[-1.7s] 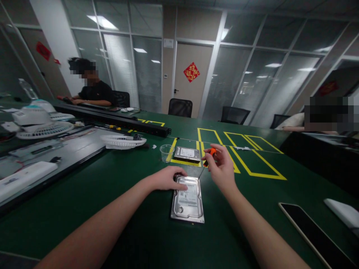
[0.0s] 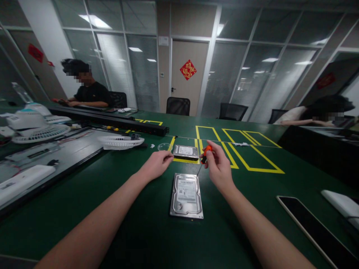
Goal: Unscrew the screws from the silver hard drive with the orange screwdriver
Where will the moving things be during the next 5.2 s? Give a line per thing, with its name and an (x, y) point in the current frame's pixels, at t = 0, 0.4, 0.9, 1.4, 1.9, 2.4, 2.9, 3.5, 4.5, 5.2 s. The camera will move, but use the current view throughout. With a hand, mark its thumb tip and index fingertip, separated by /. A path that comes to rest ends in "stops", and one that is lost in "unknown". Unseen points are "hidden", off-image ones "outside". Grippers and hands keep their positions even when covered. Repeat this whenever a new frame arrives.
left hand: (174, 160)/(175, 161) (187, 182)/(188, 174) stops

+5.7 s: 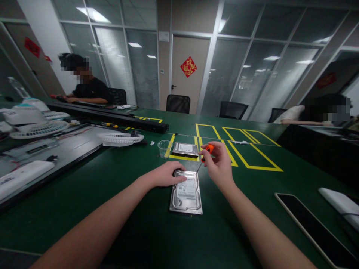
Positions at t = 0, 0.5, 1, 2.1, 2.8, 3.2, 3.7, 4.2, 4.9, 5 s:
right hand: (203, 151)/(206, 145) (205, 149)/(205, 144) (209, 149)/(205, 141) (203, 153)/(205, 137) (201, 153)/(203, 140) (205, 151)/(204, 142) (206, 151)/(205, 141) (206, 150)/(205, 142) (210, 156)/(211, 144) (210, 156)/(211, 144)

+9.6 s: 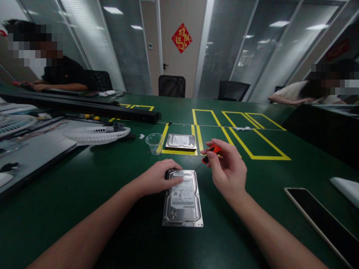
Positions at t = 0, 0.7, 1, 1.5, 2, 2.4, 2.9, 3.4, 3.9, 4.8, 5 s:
right hand: (209, 154)/(211, 141) (211, 155)/(211, 141) (216, 153)/(211, 139) (207, 152)/(205, 139) (210, 152)/(208, 139) (210, 156)/(210, 140) (210, 154)/(206, 138) (203, 154)/(203, 140) (204, 148)/(206, 140) (209, 144)/(202, 137) (207, 144)/(205, 140)

